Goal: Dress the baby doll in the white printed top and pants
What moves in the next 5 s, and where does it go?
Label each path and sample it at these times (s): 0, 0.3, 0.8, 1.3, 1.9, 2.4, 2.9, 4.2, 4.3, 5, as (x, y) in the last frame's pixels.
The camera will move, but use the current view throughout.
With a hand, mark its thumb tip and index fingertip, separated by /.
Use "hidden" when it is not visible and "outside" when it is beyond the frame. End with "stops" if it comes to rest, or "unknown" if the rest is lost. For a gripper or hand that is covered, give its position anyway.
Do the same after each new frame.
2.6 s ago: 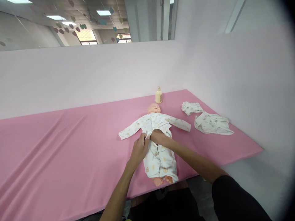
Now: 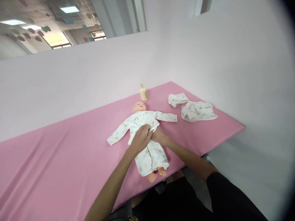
left hand: (151, 132)/(151, 133) (143, 170)/(142, 161) (138, 177)/(138, 171) unknown

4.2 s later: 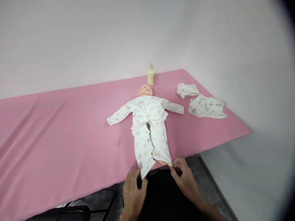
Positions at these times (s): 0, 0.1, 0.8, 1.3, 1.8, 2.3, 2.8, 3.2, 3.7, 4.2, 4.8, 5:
white printed baby pants: (151, 141) (151, 142) (153, 148) (152, 146) (148, 143) stops
left hand: (142, 177)/(141, 170) (142, 177)/(141, 167) (139, 136)/(141, 136) (145, 133)/(146, 130) (144, 113)/(144, 105) (144, 112)/(144, 106) (143, 102)/(146, 99) (142, 100)/(145, 100) (138, 101)/(140, 101) (138, 103)/(139, 103) (138, 106)/(140, 106) (141, 107)/(143, 108)
right hand: (172, 167)/(174, 169) (174, 164)/(175, 165) (160, 124)/(155, 124) (155, 124)/(155, 126) unknown

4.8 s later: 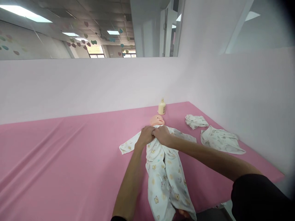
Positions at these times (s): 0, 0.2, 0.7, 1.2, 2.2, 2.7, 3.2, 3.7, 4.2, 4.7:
white printed baby top: (159, 143) (160, 141) (161, 140) (161, 139) (160, 139) (162, 139) (163, 139) (176, 135) (142, 144) (141, 147)
baby doll: (162, 147) (162, 147) (162, 147) (162, 147) (162, 147) (162, 147) (162, 147) (162, 147) (162, 147) (158, 141)
left hand: (153, 135)/(155, 135) (157, 136)/(159, 137) (157, 135)/(159, 136) (154, 133)/(154, 135) (157, 141)/(153, 144) (158, 140)/(156, 141) (162, 140)/(163, 143) (130, 135)/(131, 135) (144, 132)/(139, 132) (137, 132)/(138, 134)
right hand: (160, 136)/(157, 136) (160, 133)/(163, 135) (165, 134)/(165, 135) (166, 130)/(169, 131) (165, 141)/(165, 143) (167, 140)/(169, 142) (167, 137)/(171, 140) (193, 129)/(196, 131) (154, 134)/(152, 131) (147, 139)/(142, 132)

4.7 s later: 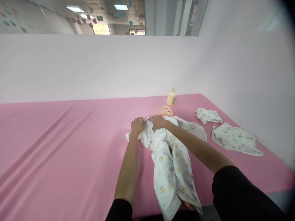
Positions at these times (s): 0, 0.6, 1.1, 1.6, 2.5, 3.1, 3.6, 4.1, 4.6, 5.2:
white printed baby top: (147, 136) (149, 137) (149, 136) (149, 137) (150, 138) (148, 139) (148, 139) (191, 129) (194, 126) (191, 130)
baby doll: (167, 133) (171, 131) (171, 131) (172, 131) (174, 130) (171, 130) (171, 130) (177, 128) (170, 129) (169, 129)
left hand: (144, 121)/(144, 123) (139, 125)/(138, 127) (138, 124)/(139, 124) (139, 124)/(139, 125) (140, 127)/(139, 128) (142, 126)/(142, 125) (142, 123)/(140, 125) (174, 119)/(173, 115) (182, 128)/(181, 123) (184, 125)/(184, 126)
right hand: (154, 129)/(149, 122) (158, 124)/(155, 117) (152, 125)/(149, 121) (147, 128)/(145, 124) (151, 119)/(149, 115) (144, 124)/(143, 118) (179, 119)/(180, 115) (204, 130)/(204, 132) (220, 121)/(217, 118) (201, 124)/(203, 125)

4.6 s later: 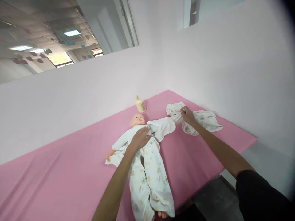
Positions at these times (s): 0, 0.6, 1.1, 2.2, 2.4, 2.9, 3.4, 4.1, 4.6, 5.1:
white printed baby top: (162, 127) (163, 131) (166, 130) (168, 133) (168, 133) (167, 132) (166, 137) (164, 139) stops
left hand: (151, 135)/(151, 129) (153, 131)/(156, 131) (157, 131)/(160, 126) (163, 130)/(166, 129) (163, 129)/(164, 125) (163, 124)/(160, 123) (165, 130)/(161, 125) outside outside (118, 153)/(121, 151)
right hand: (183, 113)/(180, 111) (169, 122)/(173, 122) (175, 118)/(175, 122) (174, 122)/(174, 124) (177, 121)/(177, 124) (179, 121)/(179, 123) (175, 124)/(175, 124) outside/(166, 207) (181, 214)/(180, 215) (163, 214)/(159, 213)

